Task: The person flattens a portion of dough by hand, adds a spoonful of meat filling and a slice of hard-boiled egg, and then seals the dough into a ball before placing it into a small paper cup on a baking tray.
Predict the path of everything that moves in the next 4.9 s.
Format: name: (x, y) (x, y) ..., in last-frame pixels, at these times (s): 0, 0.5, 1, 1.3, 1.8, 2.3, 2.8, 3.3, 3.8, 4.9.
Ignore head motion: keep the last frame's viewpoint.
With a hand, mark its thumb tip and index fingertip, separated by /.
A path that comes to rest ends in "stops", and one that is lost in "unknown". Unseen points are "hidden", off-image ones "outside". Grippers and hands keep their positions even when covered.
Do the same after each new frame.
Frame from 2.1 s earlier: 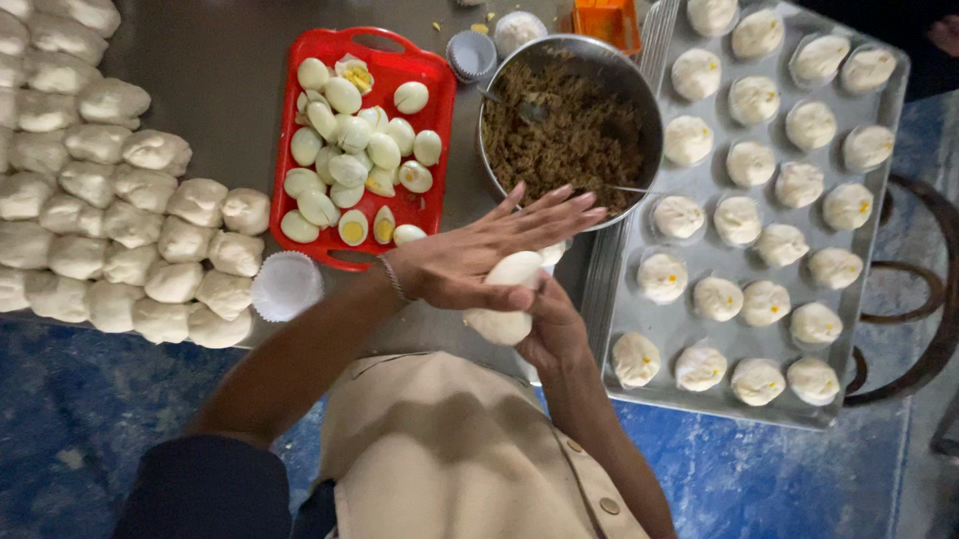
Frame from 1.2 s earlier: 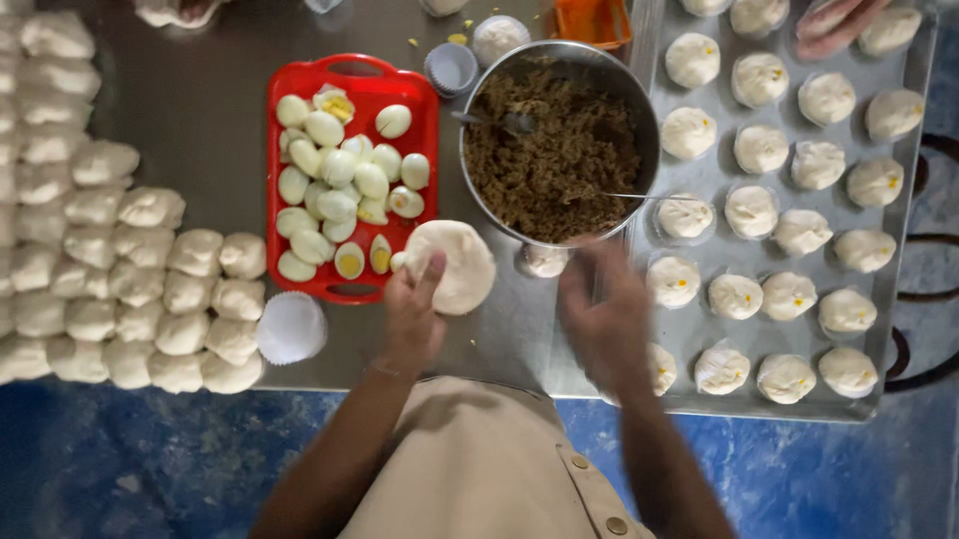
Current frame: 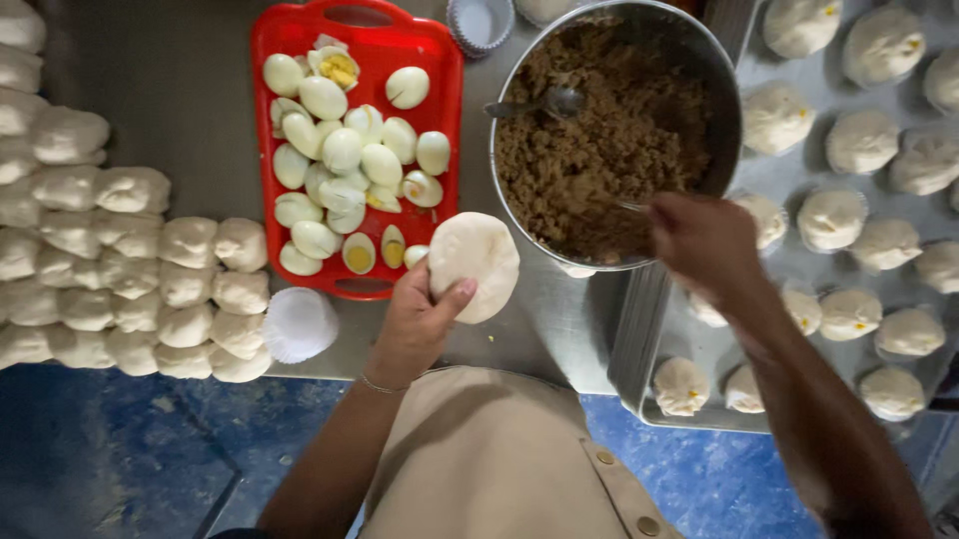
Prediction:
dough portion for a stuffed bun: (474, 266) (510, 238) (545, 220) (532, 227) (518, 227) (464, 252) (513, 248) (526, 261) (364, 301) (338, 282)
metal spoon: (635, 207) (657, 224) (591, 247) (608, 242) (676, 222) (615, 206) (632, 248) (632, 254) (622, 187) (622, 195)
portion of meat filling: hidden (613, 192) (549, 220) (538, 223) (519, 226) (467, 250) (521, 246) (530, 263) (368, 303) (341, 279)
left hand: (470, 283)/(475, 254) (486, 245)/(509, 225) (490, 211)/(539, 188) (508, 224)/(532, 195) (518, 237)/(517, 204) (469, 265)/(469, 235) (501, 256)/(513, 223) (519, 258)/(531, 228) (335, 310)/(354, 271) (305, 287)/(319, 245)
right hand: (648, 218)/(648, 214) (686, 246)/(691, 233) (625, 298)/(617, 267) (631, 280)/(632, 259) (692, 261)/(688, 236) (635, 220)/(630, 207) (678, 282)/(673, 257) (674, 289)/(674, 262) (641, 197)/(645, 184) (550, 230)/(551, 223)

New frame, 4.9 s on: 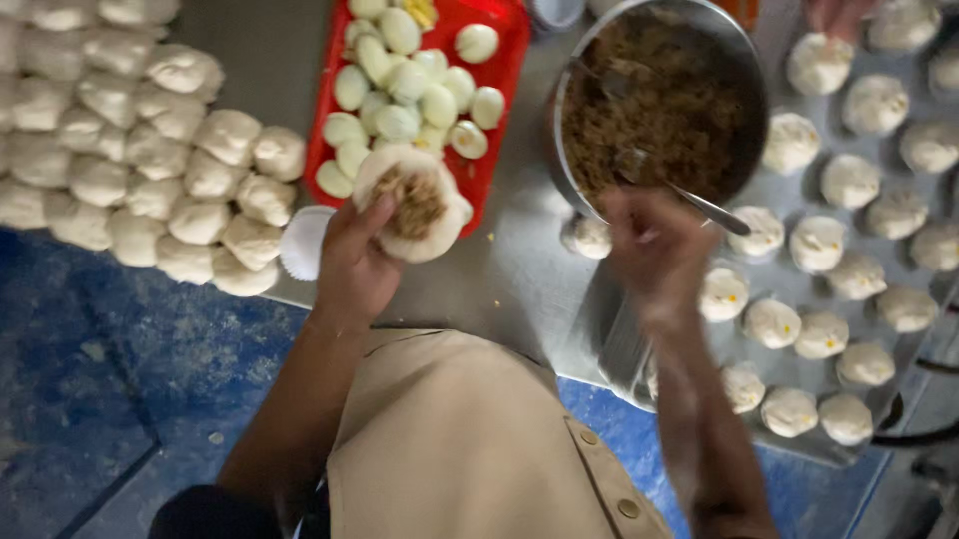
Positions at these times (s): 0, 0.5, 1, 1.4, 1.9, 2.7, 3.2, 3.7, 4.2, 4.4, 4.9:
dough portion for a stuffed bun: (409, 202) (307, 263) (337, 253) (376, 233) (380, 244) (388, 272) (403, 265) (393, 274) (396, 263) (401, 274) (411, 291)
portion of meat filling: (412, 201) (310, 265) (341, 252) (382, 232) (384, 252) (386, 276) (401, 265) (389, 278) (393, 283) (395, 292) (402, 302)
hard-boiled egg wedge: (428, 199) (428, 199) (437, 189) (408, 206) (399, 226) (382, 264) (377, 262) (388, 269) (398, 276) (402, 279) (409, 282)
hard-boiled egg half: hidden hidden (454, 216) hidden hidden (441, 230) hidden hidden hidden hidden (362, 237)
left hand: (382, 196)/(399, 165) (284, 271)/(292, 237) (317, 252)/(330, 226) (359, 220)/(384, 205) (365, 228)/(396, 219) (390, 270)/(408, 238) (403, 264)/(414, 236) (391, 259)/(411, 238) (384, 244)/(411, 232) (398, 254)/(417, 235) (393, 256)/(431, 251)
right hand: (610, 200)/(612, 194) (437, 190)/(441, 174) (437, 189)/(448, 175) (421, 223)/(430, 197) (391, 273)/(380, 253) (443, 246)/(450, 228) (405, 273)/(380, 262) (419, 306)/(389, 289) (392, 315)/(376, 289) (425, 280)/(416, 233) (444, 293)/(422, 247)

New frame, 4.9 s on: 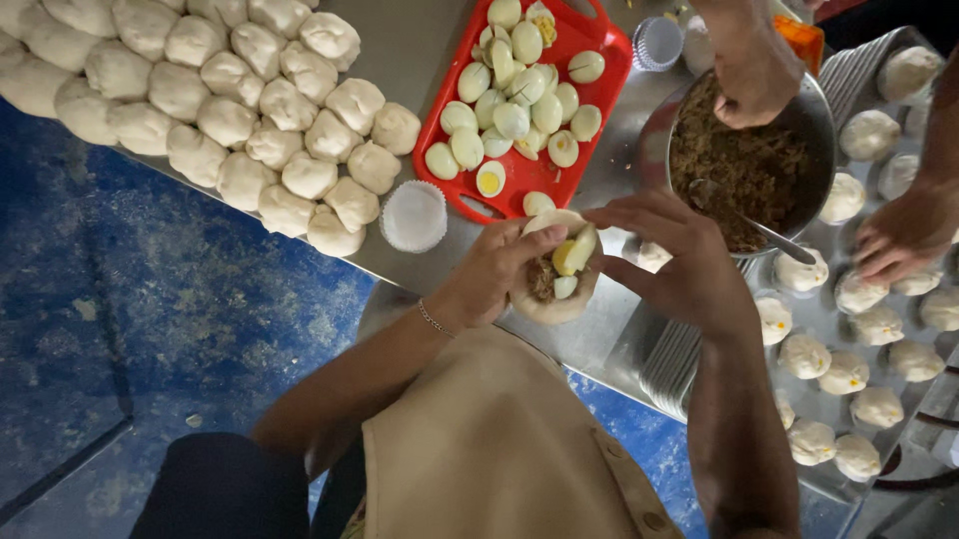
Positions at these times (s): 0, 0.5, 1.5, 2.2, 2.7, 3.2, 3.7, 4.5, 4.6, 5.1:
dough portion for a stuffed bun: (556, 266) (558, 260) (575, 275) (574, 293) (574, 290) (566, 282) (572, 265) (571, 249) (572, 246) (559, 253)
portion of meat filling: (544, 275) (549, 269) (563, 283) (561, 288) (563, 282) (561, 269) (567, 258) (565, 244) (565, 238) (555, 244)
hard-boiled egg wedge: (574, 253) (576, 252) (588, 272) (584, 293) (581, 289) (573, 275) hidden hidden hidden hidden
left hand: (556, 229)/(579, 234) (560, 228)/(583, 244) (589, 271)/(602, 249) (596, 304)/(613, 269) (596, 297)/(610, 256) (584, 295)/(592, 246) (588, 284)/(596, 228) (591, 269)/(594, 216) (591, 263)/(600, 221) (585, 262)/(587, 220)
right hand: (595, 271)/(593, 224) (625, 278)/(631, 250) (600, 318)/(624, 255) (606, 317)/(622, 295) (602, 314)/(625, 295) (590, 309)/(603, 287) (591, 295)/(612, 278) (592, 289)/(610, 266) (592, 285)/(624, 243) (587, 279)/(602, 252)

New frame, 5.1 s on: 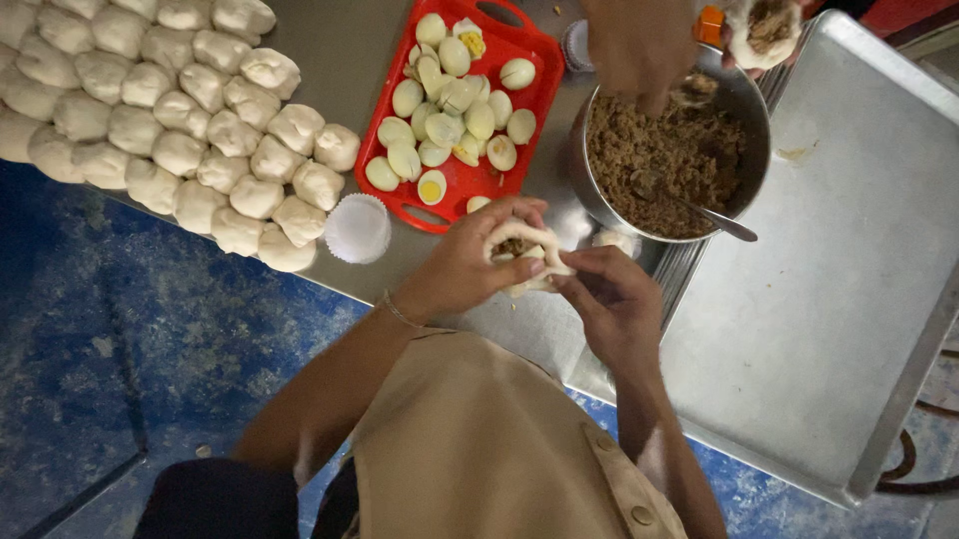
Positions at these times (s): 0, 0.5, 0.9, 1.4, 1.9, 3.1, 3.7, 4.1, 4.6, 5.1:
dough portion for a stuffed bun: (523, 258) (523, 259) (524, 261) (526, 256) (523, 258) (538, 248) (537, 250) (542, 254) (536, 258) (531, 265)
left hand: (542, 262)/(541, 223) (541, 262)/(551, 231) (534, 261)/(547, 217) (527, 251)/(525, 204) (501, 202)/(531, 216) (513, 215)/(550, 215) (517, 201)/(564, 220) (532, 212)/(562, 219) (520, 211)/(558, 227) (521, 215)/(562, 232)
right hand: (558, 282)/(567, 254) (547, 283)/(559, 258) (547, 284)/(561, 253) (545, 280)/(557, 242) (545, 279)/(554, 260) (558, 283)/(574, 252) (558, 282)/(585, 232) (553, 287)/(582, 230) (555, 287)/(572, 237) (554, 281)/(564, 257)

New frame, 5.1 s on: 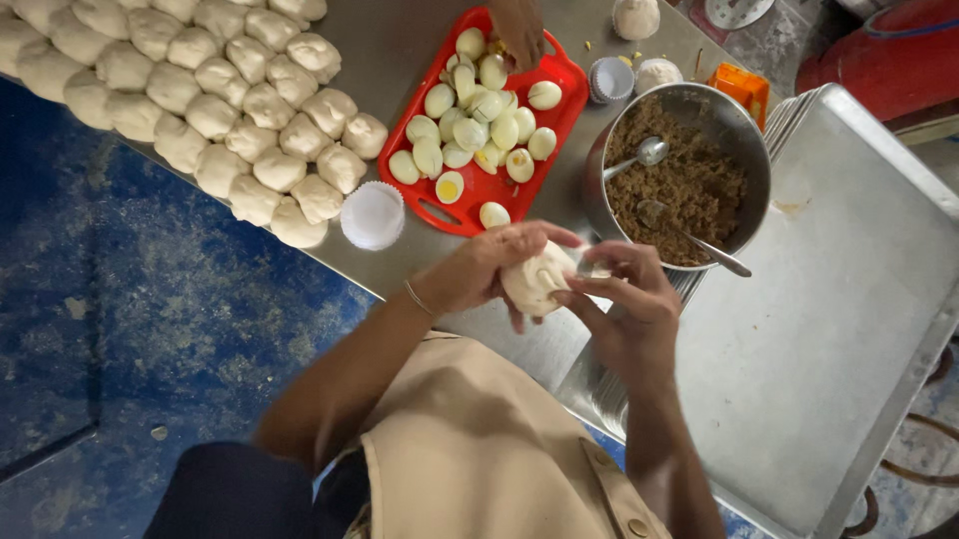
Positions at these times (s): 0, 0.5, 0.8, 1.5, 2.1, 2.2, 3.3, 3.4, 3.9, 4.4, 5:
dough portion for a stuffed bun: (538, 279) (525, 291) (515, 292) (520, 289) (511, 270) (501, 269) (440, 242) (457, 250) (578, 387) (747, 464) (726, 400)
white paper cup: (372, 216) (372, 216) (372, 216) (372, 216) (372, 216) (372, 216) (414, 235) (449, 264) (589, 383) (747, 471) (726, 403)
left hand: (536, 231)/(568, 254) (549, 225)/(559, 282) (559, 213)/(546, 294) (528, 224)/(555, 286) (482, 211)/(538, 252) (472, 213)/(527, 245) (376, 231)/(403, 206) (428, 231)/(463, 218) (584, 345)/(602, 378) (752, 429)/(721, 401) (746, 534)/(753, 462)
right hand: (557, 297)/(571, 274) (536, 313)/(552, 261) (524, 319)/(534, 259) (525, 313)/(534, 286) (477, 346)/(513, 251) (479, 342)/(517, 247) (435, 248)/(450, 214) (432, 275)/(451, 222) (626, 475)/(631, 477) (718, 474)/(758, 431) (639, 329)/(667, 304)

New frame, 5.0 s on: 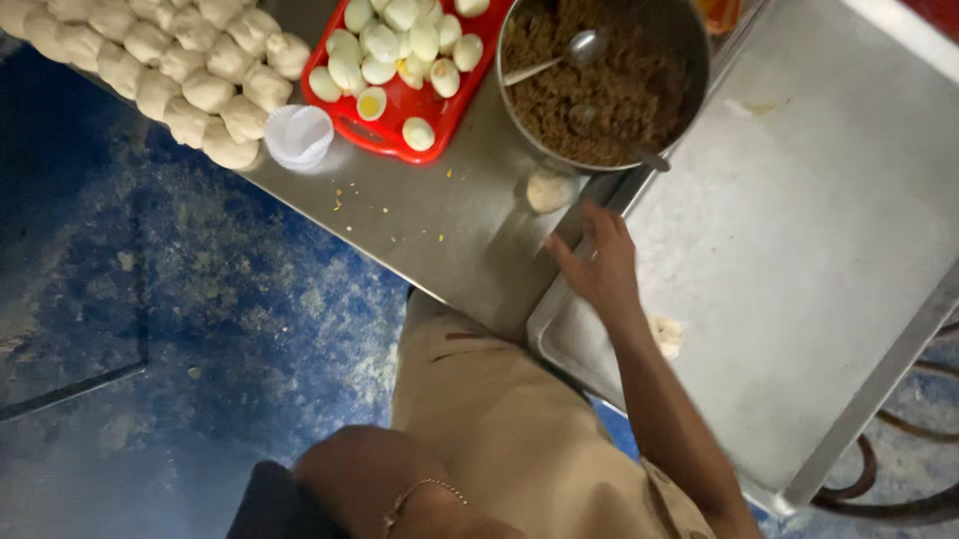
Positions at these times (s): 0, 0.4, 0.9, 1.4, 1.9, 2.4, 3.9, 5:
sealed dough bun in a paper cup: (550, 189) (540, 149) (710, 299) (702, 315) (693, 330) (684, 347) stops
plain dough portion: hidden hidden hidden (235, 26) (279, 64) (194, 49) (367, 222) (397, 206)
left hand: (505, 376)/(515, 292) (280, 149)/(281, 84) (203, 84)/(192, 67) (183, 253)/(223, 271) (122, 137)/(153, 143) (127, 11)/(198, 10) (382, 150)/(466, 157) (374, 126)/(463, 160)
right hand: (552, 244)/(588, 217) (519, 160)/(567, 131) (695, 302)/(742, 313) (666, 246)/(693, 243) (266, 67)/(300, 50) (222, 60)/(244, 43) (285, 147)/(351, 51) (382, 55)/(428, 17)

